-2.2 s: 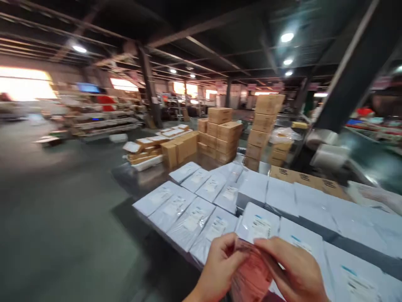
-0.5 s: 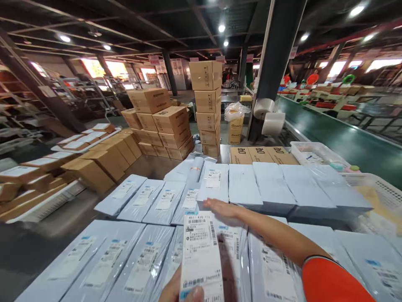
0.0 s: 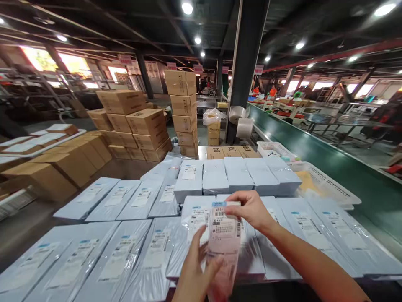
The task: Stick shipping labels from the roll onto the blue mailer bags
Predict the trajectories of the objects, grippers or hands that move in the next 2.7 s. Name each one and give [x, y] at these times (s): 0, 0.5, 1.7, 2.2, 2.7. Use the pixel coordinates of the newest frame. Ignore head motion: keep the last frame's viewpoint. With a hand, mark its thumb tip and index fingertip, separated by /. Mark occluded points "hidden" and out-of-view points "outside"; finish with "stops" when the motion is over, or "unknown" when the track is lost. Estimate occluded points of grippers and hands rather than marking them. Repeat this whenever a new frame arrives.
strip of shipping labels: [223, 256] [228, 206] [224, 233] outside outside
white shipping label: [224, 228] [225, 176] [214, 172] [214, 172] hidden
left hand: [221, 248]/[210, 225] [228, 190]/[229, 191] [227, 240]/[224, 236] outside unknown
right hand: [221, 213]/[225, 208] [224, 163]/[223, 165] [217, 187]/[210, 197] [254, 283]/[246, 243] [223, 284]/[225, 255]

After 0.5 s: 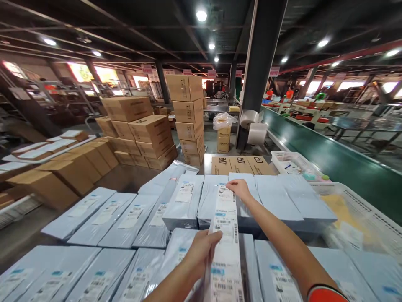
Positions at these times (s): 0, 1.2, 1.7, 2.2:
strip of shipping labels: [225, 256] outside hidden hidden
white shipping label: [225, 206] [213, 195] [213, 195] hidden
left hand: [226, 234]/[228, 233] outside unknown
right hand: [226, 185]/[226, 187] [210, 230]/[202, 237] unknown

